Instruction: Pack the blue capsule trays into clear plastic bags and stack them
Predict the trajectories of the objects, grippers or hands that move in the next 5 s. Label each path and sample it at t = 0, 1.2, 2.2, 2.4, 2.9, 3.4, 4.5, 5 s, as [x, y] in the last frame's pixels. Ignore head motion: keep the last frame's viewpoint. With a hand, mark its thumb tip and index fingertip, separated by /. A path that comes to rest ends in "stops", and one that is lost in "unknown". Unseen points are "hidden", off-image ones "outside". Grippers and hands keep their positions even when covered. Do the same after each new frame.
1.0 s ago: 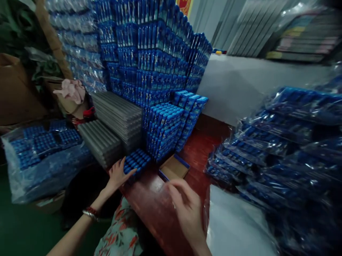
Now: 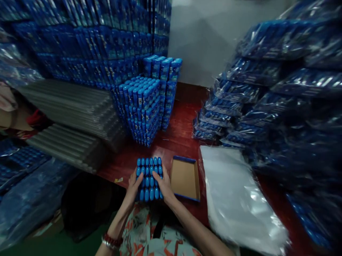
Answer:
tray of blue capsules: [149, 178] [192, 190] [193, 186] stops
shallow blue cardboard box: [185, 178] [187, 207] [188, 203] [188, 203] [188, 203] [188, 203] hidden hidden
clear plastic bag: hidden [243, 192] [239, 194] [247, 197] [250, 202] [260, 205] [185, 147] [185, 160]
left hand: [141, 172]/[141, 166] [185, 164]/[184, 159] [217, 193]/[223, 184] [227, 209]/[235, 182] [223, 173]/[227, 173] [214, 155]/[218, 151] unknown
right hand: [156, 170]/[162, 158] [188, 163]/[186, 157] [236, 194]/[236, 198] [241, 185]/[237, 191] [242, 172]/[237, 169] [224, 160]/[222, 159] [198, 162]/[193, 159] [200, 171]/[194, 171]

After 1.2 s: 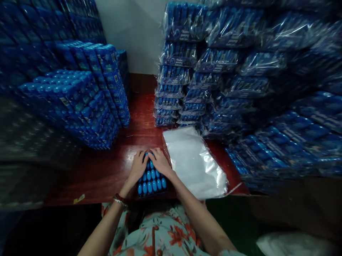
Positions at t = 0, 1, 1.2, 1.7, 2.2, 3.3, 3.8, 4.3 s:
tray of blue capsules: [152, 178] [151, 173] [151, 173] [151, 173] [151, 173] [151, 173] [151, 173] [150, 196]
shallow blue cardboard box: [153, 193] [152, 190] [152, 190] [152, 190] [152, 190] hidden hidden [152, 200]
clear plastic bag: [193, 161] [192, 163] [193, 164] [195, 167] [196, 167] [145, 139] [146, 151] [147, 152]
left hand: [147, 155]/[147, 150] [172, 170]/[176, 161] [183, 179]/[183, 155] [177, 151]/[182, 150] [165, 139]/[168, 134] unknown
right hand: [149, 154]/[147, 148] [192, 163]/[193, 166] [193, 155]/[192, 161] [189, 145]/[187, 144] [172, 140]/[172, 140] [160, 149]/[157, 147] [161, 157]/[158, 157] [165, 167]/[162, 163]

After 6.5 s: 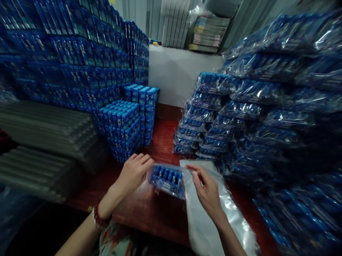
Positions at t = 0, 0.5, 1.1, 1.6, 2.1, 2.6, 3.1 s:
tray of blue capsules: [168, 177] [166, 172] [159, 168] [160, 162] [156, 160] [158, 164] [159, 164]
shallow blue cardboard box: [167, 186] [162, 185] [160, 185] [158, 178] [156, 177] [165, 174] [161, 180]
clear plastic bag: [168, 178] [165, 170] [160, 175] [158, 168] [158, 168] [162, 169] [160, 174]
left hand: [148, 165]/[152, 169] [155, 149]/[157, 148] [153, 145]/[157, 146] [143, 139]/[149, 142] [146, 139]/[152, 142] unknown
right hand: [193, 173]/[187, 173] [187, 153]/[186, 157] [155, 149]/[151, 144] [239, 112]/[235, 120] [162, 171]/[155, 156] [178, 162]/[172, 159] [202, 162]/[197, 159]

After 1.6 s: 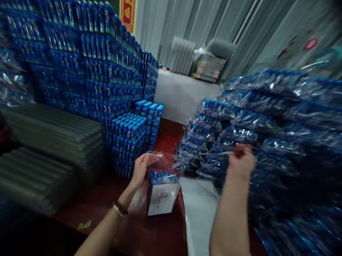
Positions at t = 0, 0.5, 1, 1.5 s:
clear plastic bag: [162, 185] [161, 186] [165, 187] [163, 193]
right hand: [239, 138]/[237, 145] [164, 189]/[157, 172] [180, 181]/[175, 177] [205, 182]/[199, 179]

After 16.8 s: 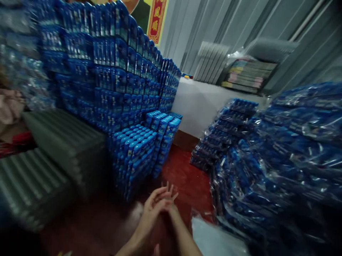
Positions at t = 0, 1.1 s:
left hand: [164, 197]/[165, 190] outside

